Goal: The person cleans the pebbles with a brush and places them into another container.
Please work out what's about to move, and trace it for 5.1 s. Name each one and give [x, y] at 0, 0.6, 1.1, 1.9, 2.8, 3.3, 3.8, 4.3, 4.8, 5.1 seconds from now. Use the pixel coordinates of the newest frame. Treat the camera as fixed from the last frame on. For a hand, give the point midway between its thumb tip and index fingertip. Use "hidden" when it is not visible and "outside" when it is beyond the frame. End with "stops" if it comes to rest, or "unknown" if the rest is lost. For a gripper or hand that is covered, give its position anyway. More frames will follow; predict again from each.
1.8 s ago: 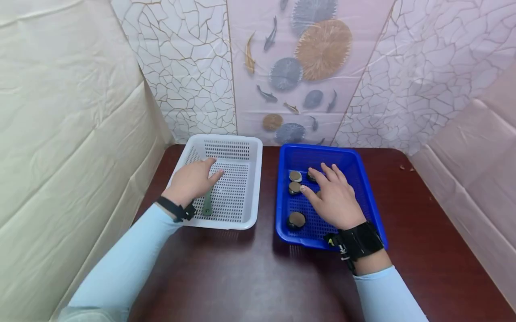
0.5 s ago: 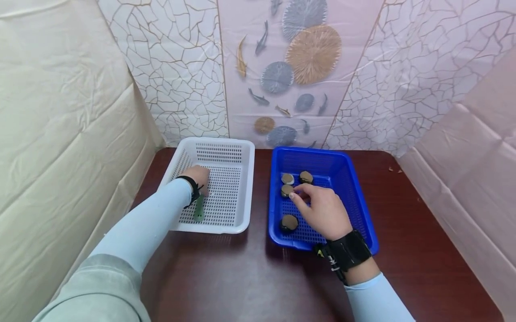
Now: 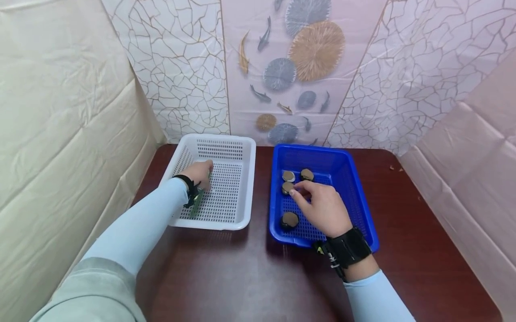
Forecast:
green scrub brush with white bristles: [201, 193] [256, 169] [283, 172] [321, 165] [326, 164] [327, 165] [330, 167] [336, 171] [322, 184] [320, 186]
large dark mud-coated pebble: [289, 221] [289, 221] [289, 221] [289, 221] hidden hidden hidden [303, 179] [293, 184] [296, 186]
left hand: [218, 179] [263, 154] [290, 160] [307, 209] unknown
right hand: [296, 190] [288, 186] [286, 185] [322, 172] [325, 173] [326, 175] [328, 176] [337, 180] [327, 187] [327, 186]

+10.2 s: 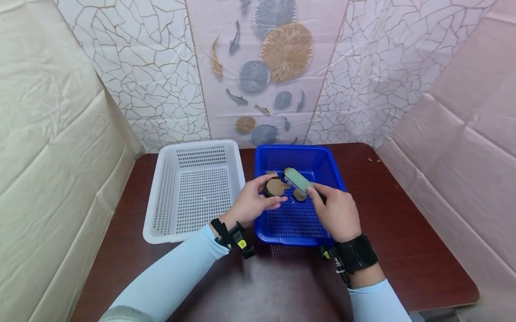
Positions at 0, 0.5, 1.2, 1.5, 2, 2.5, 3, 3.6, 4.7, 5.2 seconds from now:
green scrub brush with white bristles: [304, 184] [302, 184] [306, 185] [302, 184] [303, 186] [302, 187] [295, 187] [284, 181] [280, 180] [256, 183]
large dark mud-coated pebble: [274, 188] [275, 186] [272, 182] [273, 181] [273, 181] [271, 181] [268, 184] [254, 181] [254, 181] [228, 186]
left hand: [285, 186] [286, 185] [283, 181] [283, 182] [283, 182] [282, 181] [280, 183] [268, 179] [263, 178] [238, 182]
right hand: [313, 186] [312, 186] [314, 185] [311, 185] [312, 186] [311, 187] [303, 185] [292, 181] [287, 181] [264, 182]

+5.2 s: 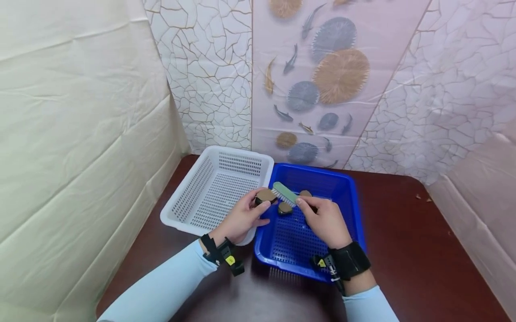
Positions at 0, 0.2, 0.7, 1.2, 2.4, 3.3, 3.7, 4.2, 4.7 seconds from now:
green scrub brush with white bristles: [293, 199] [283, 196] [304, 194] [314, 194] [313, 195] [320, 195] [317, 198] [318, 195] [312, 197]
large dark mud-coated pebble: [265, 197] [255, 195] [266, 189] [275, 191] [279, 194] [279, 192] [280, 193] [280, 192] [282, 198]
left hand: [275, 195] [266, 194] [276, 187] [284, 188] [289, 191] [290, 191] [290, 191] [291, 192] [291, 196]
right hand: [301, 199] [292, 198] [310, 193] [319, 195] [321, 195] [326, 197] [324, 197] stops

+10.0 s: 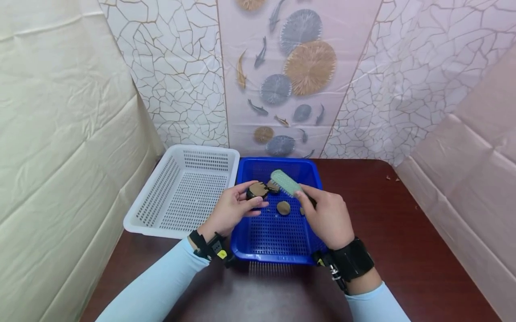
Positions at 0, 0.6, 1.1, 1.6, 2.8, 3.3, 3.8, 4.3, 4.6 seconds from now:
green scrub brush with white bristles: [293, 188] [286, 196] [292, 196] [299, 192] [299, 193] [296, 190] [287, 189] [286, 193] [290, 190]
large dark mud-coated pebble: [257, 191] [261, 193] [259, 192] [258, 191] [262, 195] stops

